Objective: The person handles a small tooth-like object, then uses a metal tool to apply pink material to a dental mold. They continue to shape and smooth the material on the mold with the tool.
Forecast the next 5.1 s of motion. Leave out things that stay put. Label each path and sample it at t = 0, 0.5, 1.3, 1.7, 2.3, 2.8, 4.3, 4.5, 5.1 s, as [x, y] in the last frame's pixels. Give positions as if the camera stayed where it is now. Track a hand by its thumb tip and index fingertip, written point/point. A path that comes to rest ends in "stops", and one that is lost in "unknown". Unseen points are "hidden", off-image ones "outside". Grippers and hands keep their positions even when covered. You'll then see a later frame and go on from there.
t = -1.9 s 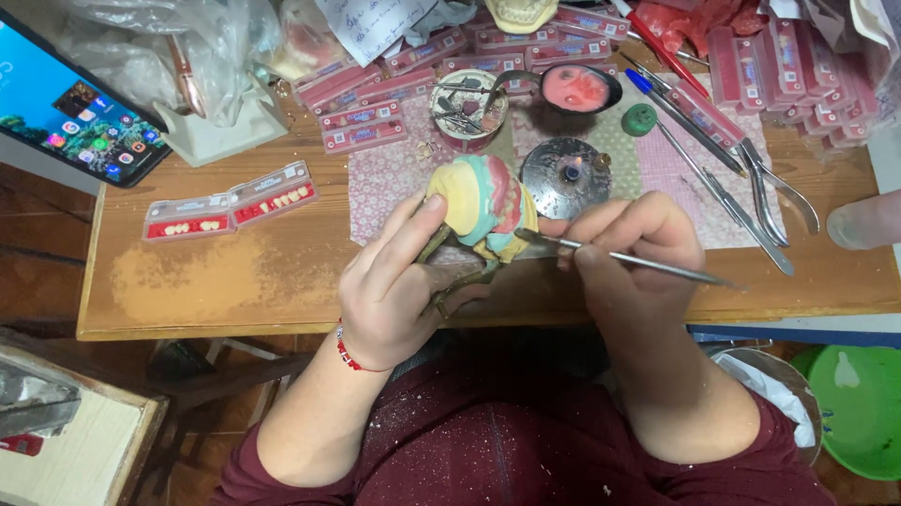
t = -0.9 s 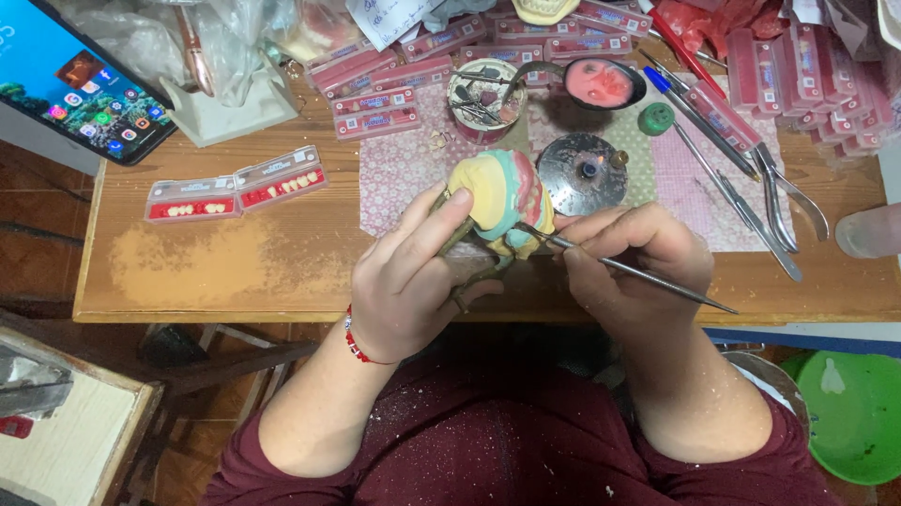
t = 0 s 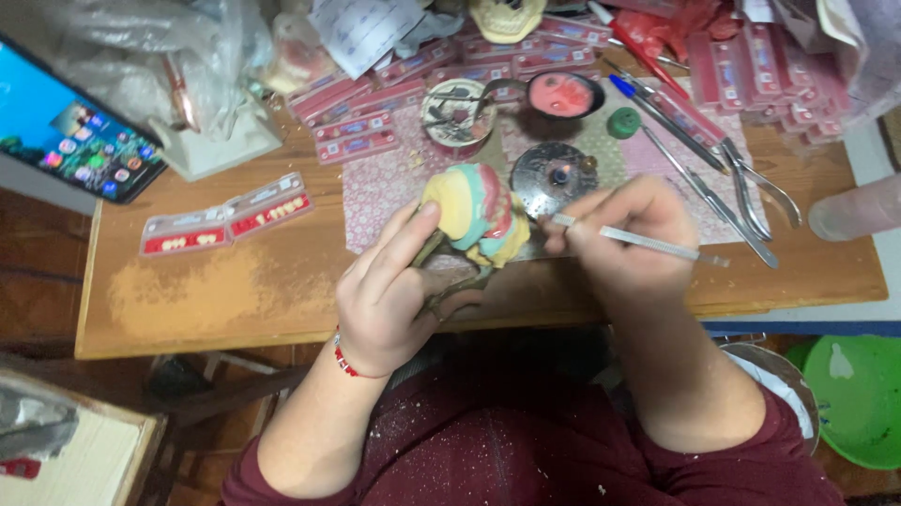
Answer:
metal wax carving tool: [629, 238] [668, 120] [653, 115] [653, 113] [645, 172] [627, 208] [592, 277] [590, 268] [642, 191]
left hand: [487, 299]/[426, 281] [489, 295]/[439, 272] stops
right hand: [576, 225]/[603, 219] [647, 106]/[634, 99] [659, 98]/[632, 98] [670, 94]/[636, 95] [673, 155]/[634, 160] [653, 190]/[612, 196] [583, 272]/[564, 261] [590, 260]/[568, 254] [653, 176]/[627, 176]

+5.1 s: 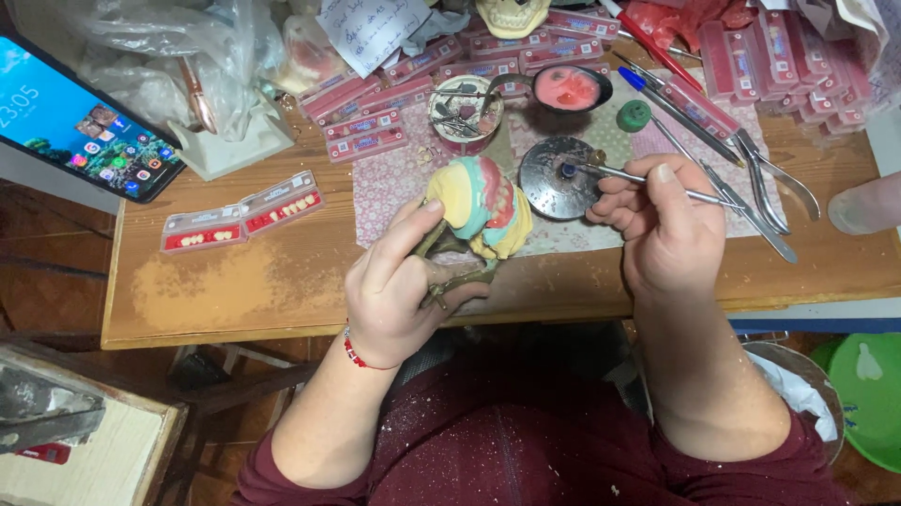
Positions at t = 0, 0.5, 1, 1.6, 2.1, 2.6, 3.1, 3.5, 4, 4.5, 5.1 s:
metal wax carving tool: [653, 184] [654, 183] [653, 184] [604, 256] [597, 266] [597, 264] [612, 249] [691, 113] [677, 111] [666, 111] [622, 213]
right hand: [665, 169]/[638, 169] [666, 167]/[637, 169] [665, 168]/[635, 170] [565, 246]/[592, 241] [551, 255]/[576, 254] [556, 251]/[585, 251] [575, 233]/[600, 239] [687, 93]/[662, 90] [673, 93]/[651, 95] [700, 86]/[650, 96] [646, 197]/[607, 201]

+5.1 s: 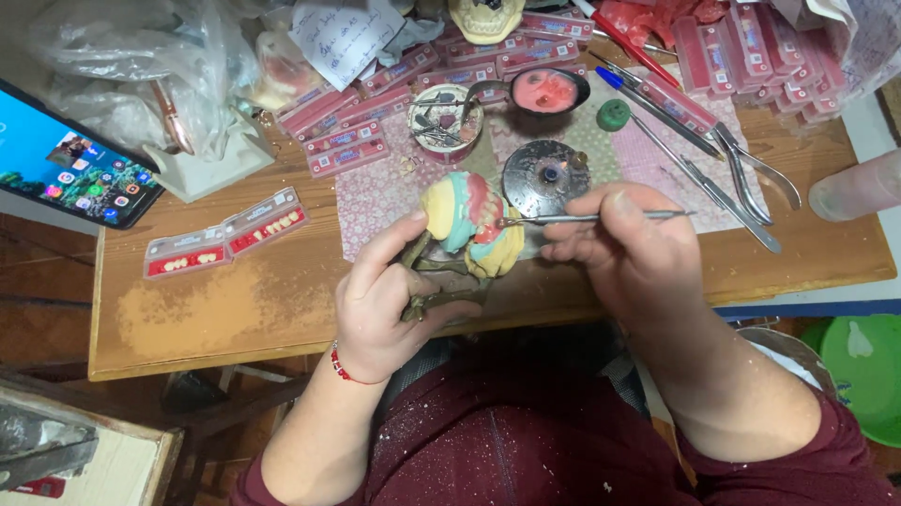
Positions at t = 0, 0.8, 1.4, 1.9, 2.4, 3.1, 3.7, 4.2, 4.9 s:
metal wax carving tool: [597, 216] [591, 224] [588, 248] [590, 252] [595, 239] [580, 224] [582, 228] [628, 177] [585, 263]
left hand: [477, 308]/[424, 287] [474, 318]/[426, 293] [474, 315]/[425, 293] [474, 312]/[427, 291] [473, 311]/[427, 293] [464, 319]/[419, 301] [466, 323]/[419, 301] [473, 306]/[421, 292] [480, 304]/[435, 287]
right hand: [619, 200]/[582, 205] [616, 207]/[578, 210] [610, 240]/[575, 242] [607, 246]/[574, 246] [613, 233]/[581, 232] [607, 210]/[573, 213] [611, 207]/[572, 216] [631, 165]/[606, 167] [579, 262]/[555, 259]

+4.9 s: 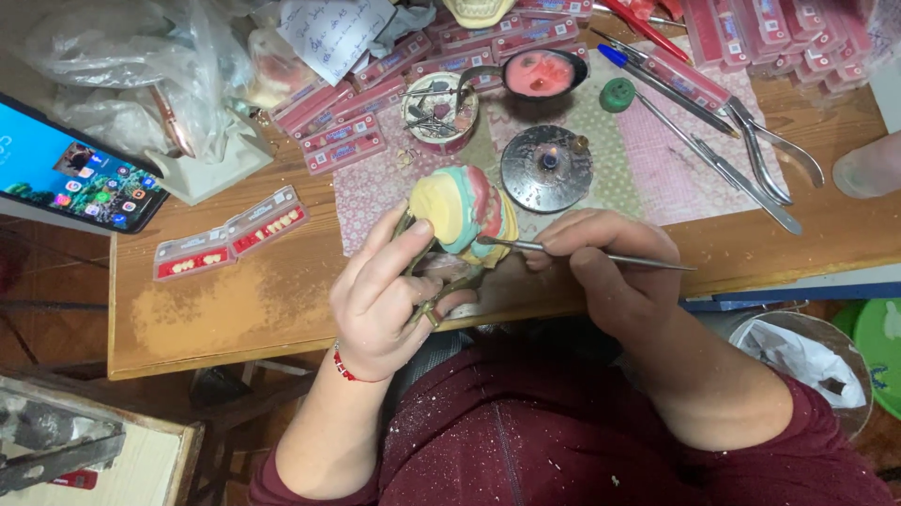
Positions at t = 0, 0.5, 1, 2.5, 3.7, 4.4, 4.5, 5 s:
dental mold on brass articulator: [462, 226] [461, 227] [459, 228] [477, 243] [464, 237] [450, 223] [450, 224] [437, 223]
metal wax carving tool: [586, 253] [595, 248] [589, 264] [673, 169] [684, 120] [723, 46] [716, 44] [719, 125]
left hand: [479, 299]/[431, 283] [477, 300]/[433, 281] [478, 303]/[430, 284] [472, 328]/[418, 300] [466, 324]/[407, 297] [460, 300]/[401, 287] [459, 302]/[402, 287] [445, 290]/[388, 278]
right hand: [578, 253]/[554, 250] [584, 247]/[568, 243] [564, 262]/[553, 255] [645, 155]/[605, 161] [652, 109]/[615, 119] [669, 39]/[640, 40] [649, 40]/[621, 45] [680, 194]/[664, 97]

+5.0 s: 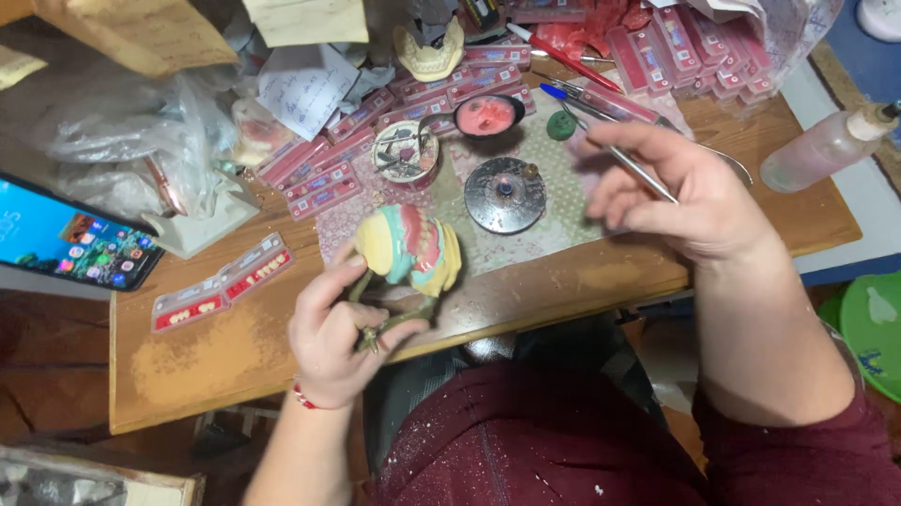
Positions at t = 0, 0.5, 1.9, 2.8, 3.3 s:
dental mold on brass articulator: [405, 259] [348, 283] outside stops
metal wax carving tool: [622, 156] [587, 230] [564, 362] stops
left hand: [426, 323]/[372, 315] [352, 306]/[325, 303] outside outside outside
right hand: [625, 216]/[598, 135] [600, 224]/[596, 216] outside outside/[291, 487] outside

